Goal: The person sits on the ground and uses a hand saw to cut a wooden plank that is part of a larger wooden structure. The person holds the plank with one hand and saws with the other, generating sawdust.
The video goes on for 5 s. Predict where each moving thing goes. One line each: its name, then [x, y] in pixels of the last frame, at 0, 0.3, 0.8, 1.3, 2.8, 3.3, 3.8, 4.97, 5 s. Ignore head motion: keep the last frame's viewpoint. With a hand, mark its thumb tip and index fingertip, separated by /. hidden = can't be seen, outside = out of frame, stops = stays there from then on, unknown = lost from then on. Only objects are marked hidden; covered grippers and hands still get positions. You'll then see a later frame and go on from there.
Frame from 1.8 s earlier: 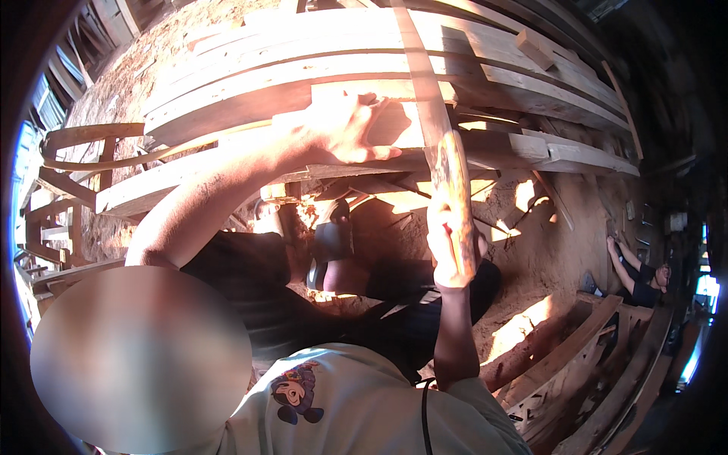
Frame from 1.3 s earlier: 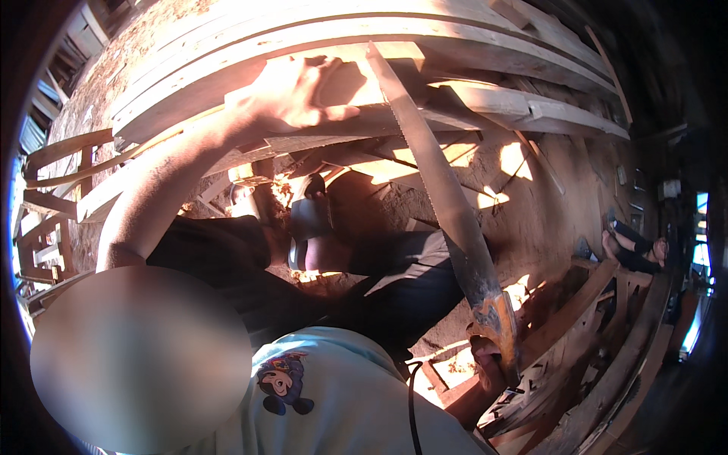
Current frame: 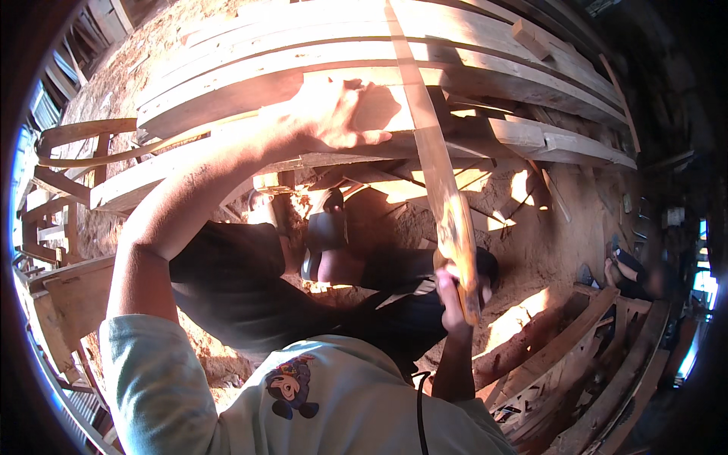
hand saw with wooden handle: [438, 171] [438, 219] [434, 156] [432, 205] [439, 217] [432, 186] [441, 157] [443, 195] [443, 199]
left hand: [385, 133]/[367, 86] [375, 131]/[369, 89] [384, 141]/[366, 78] [381, 142]/[364, 79] [386, 137]/[365, 95] [377, 128]/[357, 74] [391, 139]/[375, 85] [380, 134]/[357, 78] [379, 133]/[356, 76]
right hand: [439, 280]/[444, 274] [441, 324]/[441, 322] [436, 262]/[435, 257] [432, 327]/[433, 324] [438, 334]/[444, 338] [436, 298]/[437, 298] [429, 267]/[433, 262] [452, 303]/[456, 300] [454, 311]/[458, 309]

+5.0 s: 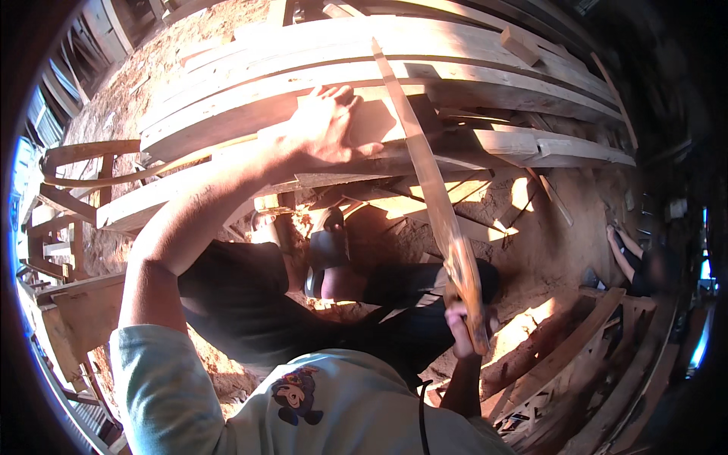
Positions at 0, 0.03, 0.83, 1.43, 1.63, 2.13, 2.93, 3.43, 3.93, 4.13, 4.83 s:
hand saw with wooden handle: [438, 205] [438, 209] [446, 223] [440, 221] [431, 229] [427, 231] [428, 208] [424, 206] [428, 182] [421, 174] [368, 183]
short wooden block: [350, 121] [346, 121] [339, 121] [343, 120] [347, 122] [350, 120] [341, 140] [339, 120] [352, 127] [338, 120] [286, 117]
left hand: [372, 148]/[348, 94] [371, 147]/[347, 93] [367, 145]/[340, 92] [368, 149]/[343, 94] [371, 149]/[352, 101] [372, 145]/[354, 91] [363, 166]/[353, 111] [365, 143]/[343, 100] [373, 153]/[359, 96] [367, 147]/[347, 91] [312, 141]/[289, 100]
right hand: [451, 311]/[454, 307] [453, 319]/[457, 316] [462, 341]/[467, 336] [448, 340]/[456, 330] [441, 336]/[449, 330] [439, 329]/[437, 327] [419, 341]/[428, 338] [421, 337]/[428, 331] [441, 291]/[439, 284] [435, 280]/[435, 275] [402, 290]/[410, 284]

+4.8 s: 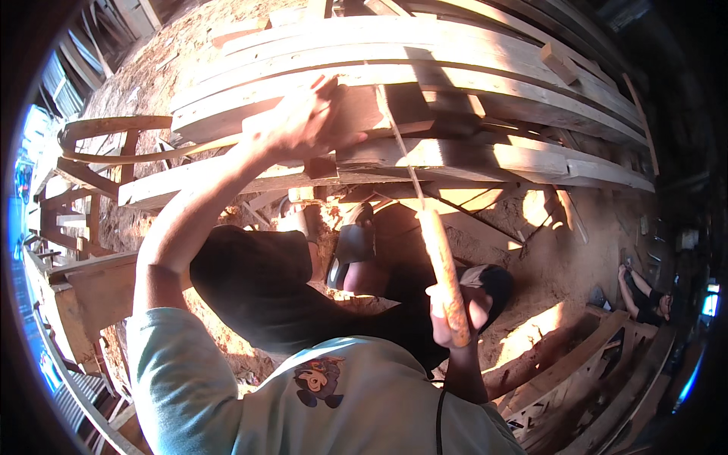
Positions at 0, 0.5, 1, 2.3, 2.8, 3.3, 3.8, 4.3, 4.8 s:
hand saw with wooden handle: [419, 196] [379, 228] [411, 208] [404, 203] [375, 231] [392, 207] [415, 203] [415, 187] [434, 199]
short wooden block: [339, 116] [299, 149] [282, 154] [283, 133] [294, 131] [299, 114] [292, 119] [296, 118] [291, 115]
left hand: [364, 144]/[342, 99] [303, 176]/[281, 120] [306, 181]/[288, 124] [309, 150]/[279, 105] [301, 159]/[289, 108] [314, 136]/[286, 96] [318, 138]/[292, 95] [325, 135]/[288, 94] [312, 128]/[292, 90]
right hand: [436, 299]/[447, 295] [417, 317]/[418, 309] [465, 328]/[449, 302] [485, 308]/[452, 294] [409, 331]/[405, 323] [420, 303]/[422, 299] [446, 325]/[451, 301] [485, 283]/[457, 291] [507, 303]/[478, 284]

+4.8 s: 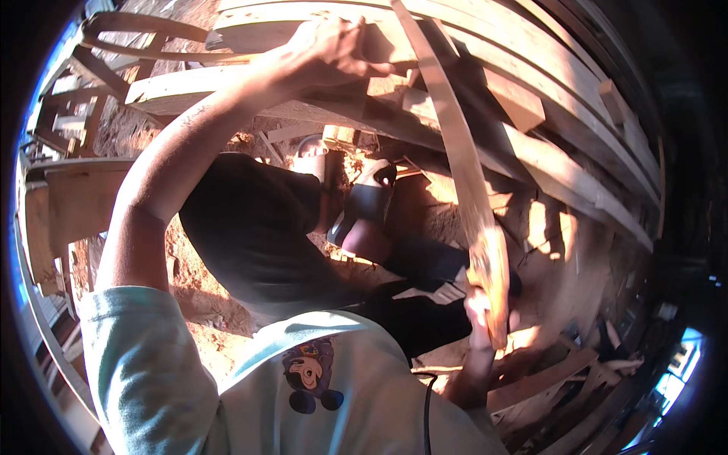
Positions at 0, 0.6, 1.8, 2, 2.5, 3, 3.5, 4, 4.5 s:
hand saw with wooden handle: [469, 182] [459, 163] [472, 185] [468, 161] [467, 185] [472, 196] [462, 139] [465, 152] [471, 166]
left hand: [374, 69]/[365, 24] [376, 78]/[357, 22] [380, 56]/[341, 8] [387, 54]/outside [387, 58]/[396, 15] [372, 63]/[405, 53] [392, 69]/[394, 47] [407, 76]/[391, 43] [400, 68]/[382, 26]
right hand: [513, 306]/[489, 279] [515, 286]/[481, 256] [522, 304]/[501, 277] [515, 271]/[496, 265] [499, 297]/[483, 278] [487, 310]/[473, 292] [453, 265]/[460, 257] [484, 274]/[474, 258] [491, 283]/[489, 273]

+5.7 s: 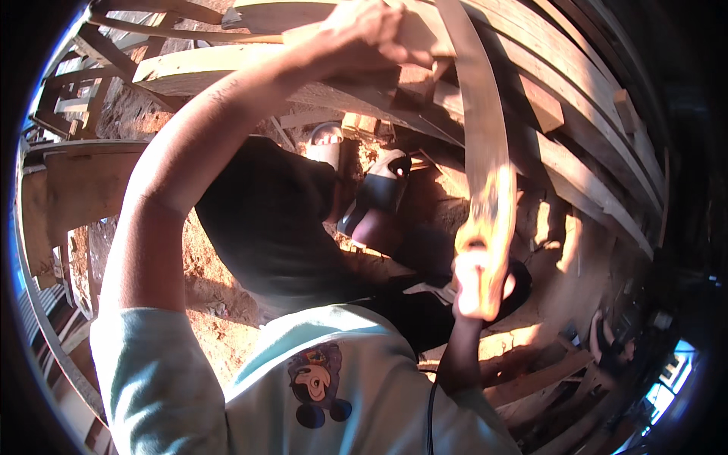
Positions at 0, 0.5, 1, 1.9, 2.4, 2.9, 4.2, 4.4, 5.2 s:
hand saw with wooden handle: [487, 148] [482, 142] [479, 121] [476, 131] [478, 153] [476, 179] [473, 137] [476, 123] [483, 185]
short wooden block: [389, 32] [383, 27] [384, 29] [383, 25] [383, 31] [376, 29] [375, 35] [381, 34] [372, 27]
left hand: [421, 60]/[405, 9] [420, 57]/[384, 14] [423, 61]/[396, 14] [421, 56]/[405, 10] [418, 57]/[404, 12] [415, 56]/[405, 12] [405, 54]/[403, 11] [406, 53]/[406, 10] [404, 45]/[413, 4]
right hand: [499, 269]/[480, 237] [510, 269]/[495, 237] [484, 249]/[485, 234] [498, 262]/[477, 238] [483, 283]/[474, 246] [487, 319]/[475, 290] [463, 261]/[468, 249] [467, 251]/[472, 244] [495, 294]/[483, 265]

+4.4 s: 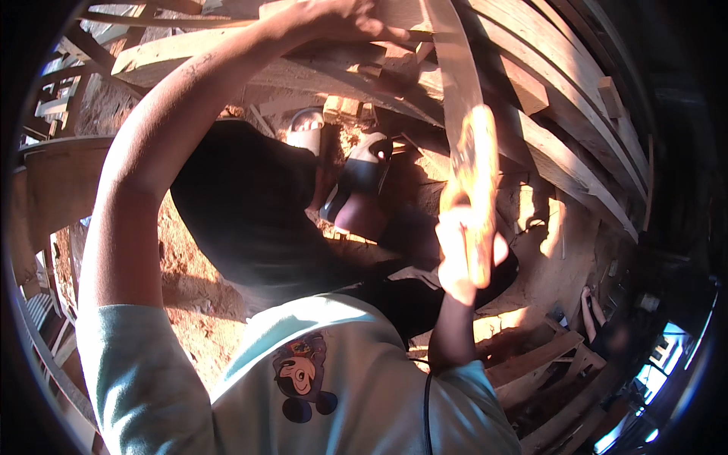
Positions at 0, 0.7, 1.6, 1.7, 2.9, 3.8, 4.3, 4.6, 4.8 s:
hand saw with wooden handle: [464, 105] [468, 167] [448, 102] [447, 102] [453, 160] [457, 171] [459, 151] [457, 127] [447, 149]
left hand: [394, 34]/outside [393, 26]/outside [395, 32]/outside [396, 33]/outside [409, 40]/[400, 7] [411, 41]/[403, 2] [401, 48]/outside [398, 47]/outside [389, 39]/outside
right hand: [456, 232]/[461, 225] [484, 277]/[470, 248] [487, 242]/[453, 212] [485, 227]/[448, 197] [454, 270]/[439, 256] [438, 263]/[437, 248] [432, 270]/[436, 263] [452, 234]/[443, 220] [433, 274]/[432, 262]

